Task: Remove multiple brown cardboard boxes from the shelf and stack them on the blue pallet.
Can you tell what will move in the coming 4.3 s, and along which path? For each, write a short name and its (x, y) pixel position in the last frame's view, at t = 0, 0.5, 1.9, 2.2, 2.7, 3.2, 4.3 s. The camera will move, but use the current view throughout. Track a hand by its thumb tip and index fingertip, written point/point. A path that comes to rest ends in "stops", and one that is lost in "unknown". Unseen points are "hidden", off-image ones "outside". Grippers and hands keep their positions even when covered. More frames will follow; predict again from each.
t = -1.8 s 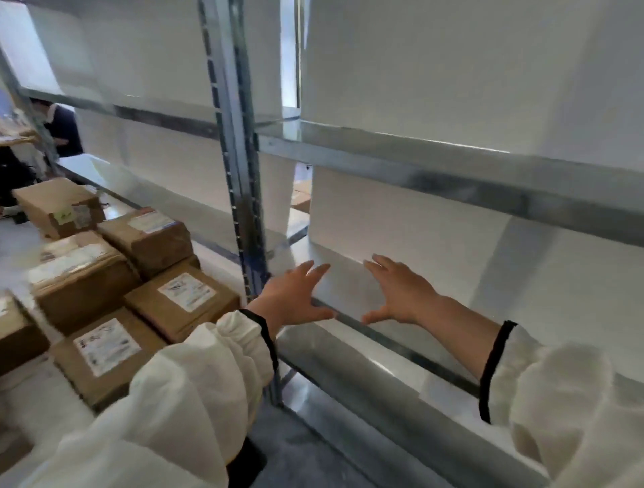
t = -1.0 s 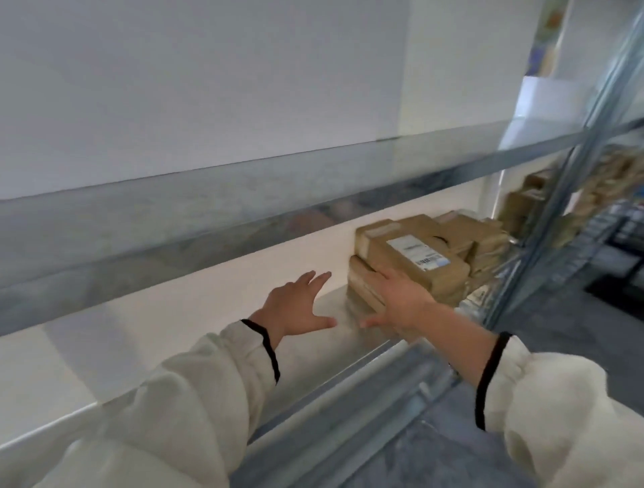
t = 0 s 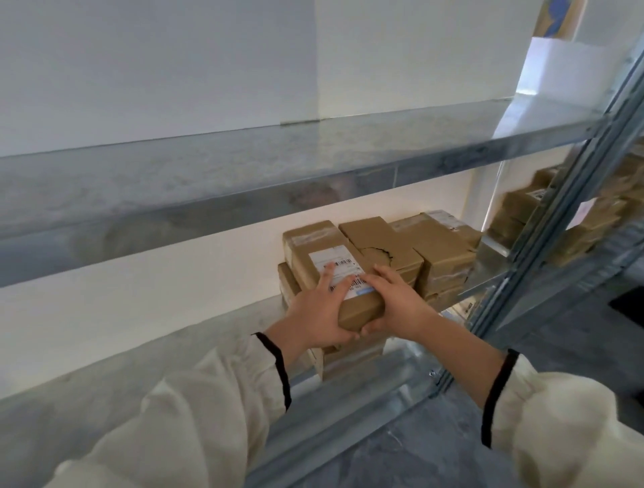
narrow cardboard box with white and blue barcode label: (330, 270) (297, 271) hidden hidden hidden hidden hidden
left hand: (361, 332)/(354, 267) (325, 335)/(318, 268) unknown
right hand: (363, 333)/(361, 271) (326, 334)/(323, 270) unknown

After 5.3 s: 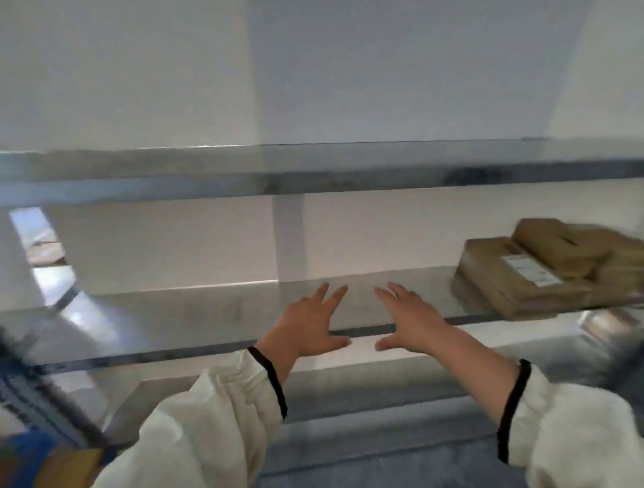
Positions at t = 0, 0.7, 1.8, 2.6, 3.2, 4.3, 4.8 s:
wide cardboard box with white label and printed barcode: (518, 277) (518, 277) (485, 251) (237, 379) outside outside outside
left hand: (353, 336)/(348, 280) (543, 306)/(539, 267) (502, 291)/(502, 251) (306, 426)/(258, 369) outside outside outside
right hand: (370, 345)/(374, 282) (549, 310)/(562, 272) (518, 289)/(512, 253) (302, 414)/(264, 355) outside outside outside

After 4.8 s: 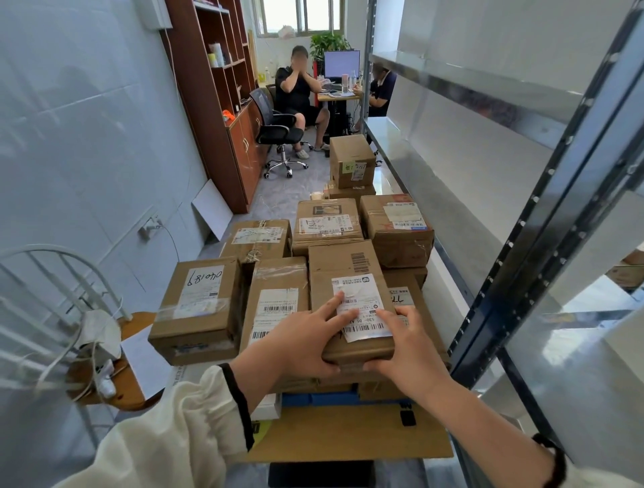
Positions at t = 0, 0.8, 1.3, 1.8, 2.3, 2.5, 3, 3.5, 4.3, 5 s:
wide cardboard box with white label and printed barcode: (351, 302) (341, 302) (340, 300) (338, 299) (337, 301) (335, 300) (334, 299) (328, 302) stops
left hand: (344, 364)/(363, 303) (329, 366)/(350, 305) (325, 364)/(345, 305) (335, 367)/(340, 303) (335, 368)/(336, 303) (335, 370)/(338, 305) (331, 371)/(337, 306) (369, 390)/(375, 315) outside/(582, 425) unknown
right hand: (361, 361)/(374, 303) (347, 362)/(362, 305) (341, 361)/(356, 304) (340, 359)/(358, 302) (337, 358)/(355, 301) (335, 361)/(352, 303) (336, 362)/(353, 304) (385, 403)/(410, 323) outside unknown

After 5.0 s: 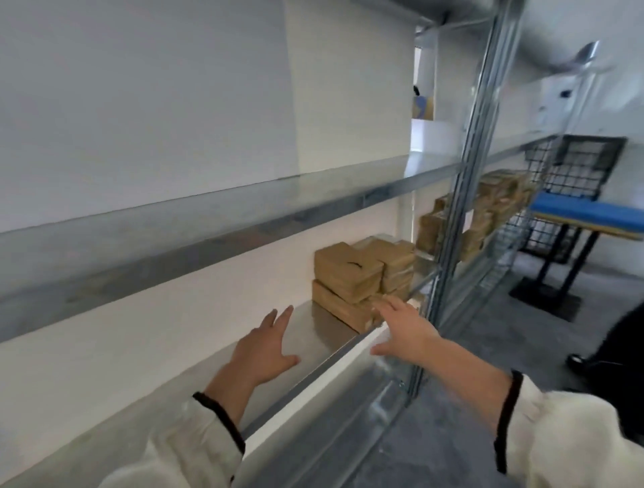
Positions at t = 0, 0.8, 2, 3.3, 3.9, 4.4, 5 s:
plain cardboard box with torn top: (348, 270) (351, 259) (150, 469) hidden hidden hidden hidden
left hand: (303, 353)/(290, 299) (364, 290)/(352, 256) outside/(126, 462) unknown
right hand: (365, 349)/(372, 296) (375, 281)/(367, 254) outside/(149, 448) unknown

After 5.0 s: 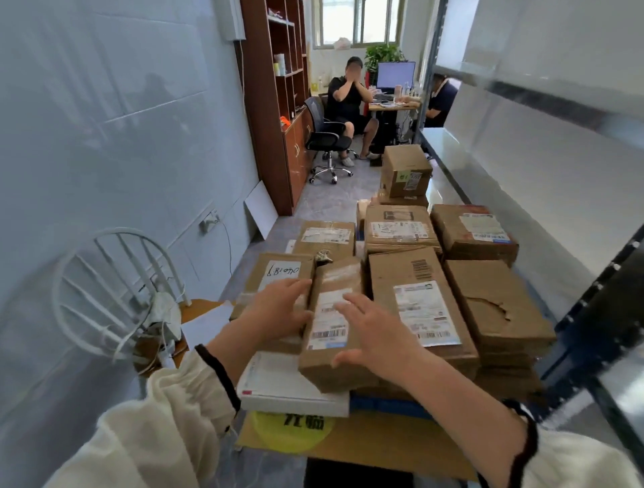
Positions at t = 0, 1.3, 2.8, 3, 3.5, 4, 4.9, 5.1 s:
narrow cardboard box with white and blue barcode label: (333, 322) (314, 315) (326, 317) stops
left hand: (313, 311)/(312, 275) (251, 333)/(259, 285) (256, 334)/(266, 281) (259, 333)/(268, 276) (366, 350)/(391, 276) unknown
right hand: (327, 358)/(332, 293) (301, 365)/(317, 320) (317, 360)/(326, 336) (305, 358)/(322, 319) (352, 356)/(382, 286) unknown

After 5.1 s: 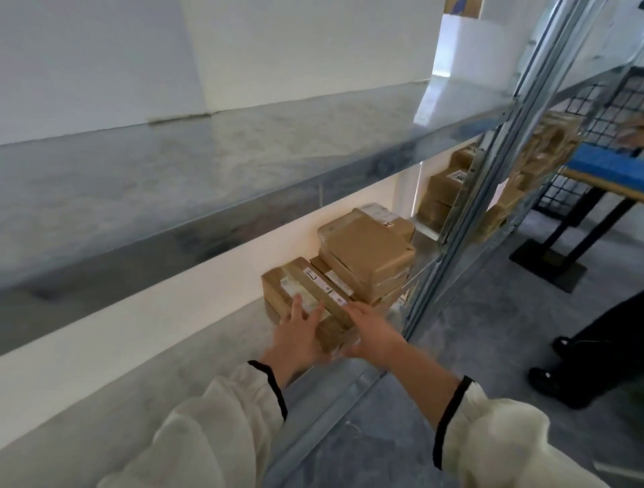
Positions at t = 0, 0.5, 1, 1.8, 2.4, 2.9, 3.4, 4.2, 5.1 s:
small cardboard box with tape strip over its label: (308, 301) (308, 306) (236, 342) hidden hidden hidden hidden hidden hidden
left hand: (339, 356)/(321, 296) (323, 363)/(315, 300) (269, 402)/(233, 337) unknown
right hand: (338, 350)/(342, 301) (330, 359)/(323, 299) (263, 403)/(245, 333) unknown

